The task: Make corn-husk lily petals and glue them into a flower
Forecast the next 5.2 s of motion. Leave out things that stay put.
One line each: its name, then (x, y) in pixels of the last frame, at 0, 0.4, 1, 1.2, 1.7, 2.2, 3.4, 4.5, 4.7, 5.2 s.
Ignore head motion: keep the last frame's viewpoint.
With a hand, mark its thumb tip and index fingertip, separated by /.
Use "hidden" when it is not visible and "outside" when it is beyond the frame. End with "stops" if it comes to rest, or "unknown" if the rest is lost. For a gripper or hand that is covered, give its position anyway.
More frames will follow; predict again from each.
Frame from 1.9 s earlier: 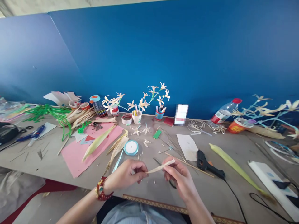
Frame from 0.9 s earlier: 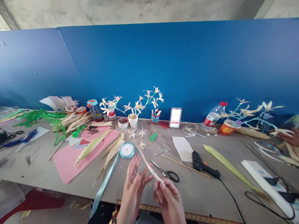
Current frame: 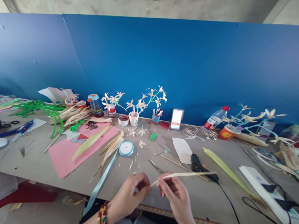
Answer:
pale corn-husk strip: (180, 175) (158, 157) (169, 149) (174, 159) (163, 162) (151, 168) (142, 173) (153, 182) (160, 173) (148, 172)
long wooden stick: (182, 167) (182, 167) (161, 163) (151, 169) (149, 174) (145, 177) (137, 179) (153, 173) (155, 170) (135, 179)
left hand: (150, 187)/(148, 192) (145, 171)/(143, 176) (151, 169)/(148, 172) (150, 174)/(150, 177) (150, 179)/(149, 183) (142, 181)/(144, 184) (138, 182)/(140, 188) (132, 183)/(130, 190) (133, 179)/(131, 185) (139, 182)/(138, 187)
right hand: (158, 180)/(158, 185) (182, 168)/(181, 168) (166, 171)/(167, 176) (151, 174)/(151, 182) (153, 174)/(153, 192) (149, 178)/(151, 199) (142, 182)/(145, 202) (157, 177)/(160, 199) (157, 180)/(150, 188) (140, 184)/(142, 197)

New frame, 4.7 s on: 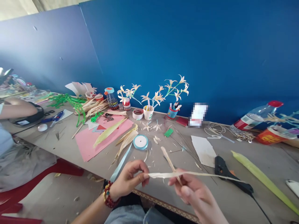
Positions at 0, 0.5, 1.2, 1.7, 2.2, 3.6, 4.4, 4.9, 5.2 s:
pale corn-husk strip: (180, 174) (165, 170) (163, 175) (169, 173) (164, 178) (176, 191) (177, 177) (175, 172) (168, 188)
long wooden stick: (174, 170) (151, 175) (156, 179) (158, 174) (155, 180) (174, 180) (178, 186) (163, 176) (168, 177)
left hand: (149, 175)/(147, 180) (156, 179)/(154, 183) (154, 183)/(152, 186) (151, 178)/(149, 183) (154, 187)/(153, 190) (151, 189)/(149, 195) (166, 188)/(163, 193) (166, 185)/(164, 187) (160, 187)/(161, 192)
right hand: (177, 181)/(167, 186) (156, 181)/(158, 194) (163, 183)/(166, 208) (163, 186)/(162, 199) (161, 184)/(166, 208) (181, 187)/(192, 213) (175, 191)/(176, 199) (166, 180)/(171, 199) (175, 180)/(183, 206)

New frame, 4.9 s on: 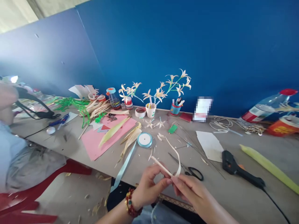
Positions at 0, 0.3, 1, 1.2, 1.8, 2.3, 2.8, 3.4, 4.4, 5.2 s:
pale corn-husk strip: (179, 167) (173, 183) (184, 168) (181, 169) (169, 170) (169, 178) (184, 195) (172, 172) (167, 160) (165, 162)
long wooden stick: (167, 172) (172, 172) (168, 169) (164, 168) (161, 175) (168, 181) (206, 185) (208, 167) stops
black-handled scissors: (188, 170) (188, 170) (188, 170) (188, 170) (188, 170) (188, 170) (188, 170) (188, 170) (184, 168) (186, 188)
left hand: (170, 181)/(169, 182) (165, 182)/(166, 187) (167, 180)/(166, 181) (166, 179)/(164, 182) (168, 182)/(167, 183) (164, 181)/(161, 183) (160, 179)/(157, 182) (161, 177)/(159, 180) (163, 171)/(162, 171) (164, 160)/(162, 165)
right hand: (170, 175)/(177, 194) (179, 175)/(188, 200) (170, 175)/(178, 194) (170, 175)/(174, 194) (167, 177)/(178, 199) (174, 183)/(187, 208) (220, 191)/(231, 223) (197, 174)/(194, 169) (192, 177)/(190, 171) (192, 207)/(180, 193)

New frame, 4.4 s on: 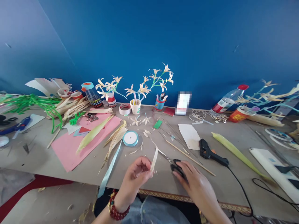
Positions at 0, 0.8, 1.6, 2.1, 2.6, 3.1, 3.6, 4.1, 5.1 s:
pale corn-husk strip: (155, 159) (153, 162) (154, 155) (155, 155) (153, 162) (151, 169) (161, 180) (155, 169) (154, 169)
black-handled scissors: (171, 162) (173, 183) (167, 180) (169, 179) (187, 167) (183, 167) (177, 170) (162, 184) (163, 182)
left hand: (151, 171)/(150, 171) (152, 160)/(151, 165) (153, 152)/(151, 158) (154, 152)/(152, 157) (154, 165)/(152, 169) (152, 169)/(150, 174) (159, 180)/(158, 187) (154, 167)/(154, 174) (154, 166)/(154, 176)
right hand: (178, 170)/(176, 164) (180, 201)/(168, 187) (171, 198)/(167, 196) (167, 191)/(172, 197) (169, 168)/(172, 169) (165, 172)/(169, 168) (161, 181)/(165, 173) (165, 202)/(160, 199) (161, 195)/(165, 199)

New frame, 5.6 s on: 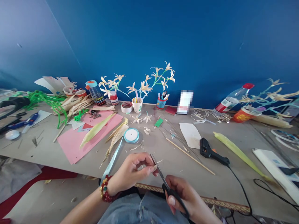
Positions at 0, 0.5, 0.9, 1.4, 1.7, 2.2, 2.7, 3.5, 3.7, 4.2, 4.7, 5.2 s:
pale corn-husk strip: (156, 164) (158, 169) (159, 175) (159, 154) (163, 156) (157, 148) (157, 149) (154, 163) (153, 161) (153, 161) (155, 159) (157, 159)
black-handled scissors: (164, 180) (182, 170) (177, 165) (182, 169) (184, 164) (175, 164) (168, 161) (160, 161) stops
left hand: (155, 167)/(154, 173) (157, 168)/(155, 173) (156, 164)/(158, 164) (161, 169)/(161, 175) (163, 173)/(162, 179) (153, 163)/(152, 167) (151, 161)/(151, 168) (149, 165)/(151, 167) (151, 166)/(153, 161) (146, 161)/(149, 165) (152, 161)/(155, 166) (151, 161)/(155, 154)
right hand: (168, 197)/(170, 197) (169, 178)/(170, 167) (164, 177)/(166, 168) (164, 175)/(169, 169) (169, 172)/(172, 166) (169, 166)/(174, 164) (173, 166)/(175, 161) (161, 161)/(156, 164) (160, 161)/(160, 166) (158, 162)/(161, 170) (161, 162)/(161, 168) (163, 160)/(163, 166)

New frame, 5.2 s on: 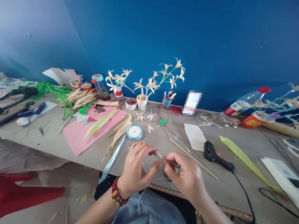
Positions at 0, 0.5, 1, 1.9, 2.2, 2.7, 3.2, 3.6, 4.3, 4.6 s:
pale corn-husk strip: (160, 159) (161, 158) (161, 158) (159, 157) (159, 158) (160, 157) (155, 159) (155, 157) (159, 168) (162, 172)
left hand: (154, 160)/(159, 153) (154, 159)/(159, 151) (155, 160)/(160, 165) (152, 161)/(156, 167) (151, 160)/(155, 165) (150, 158)/(153, 165) (150, 160)/(154, 166) (150, 159)/(154, 164) (146, 157)/(156, 158) (161, 170)/(158, 174)
right hand: (167, 160)/(166, 166) (168, 160)/(167, 166) (164, 159)/(165, 166) (165, 158)/(164, 164) (166, 159)/(163, 153) (166, 157)/(164, 157) (159, 159)/(160, 165) (162, 158)/(159, 159) (169, 166)/(165, 162) (169, 166)/(163, 163)

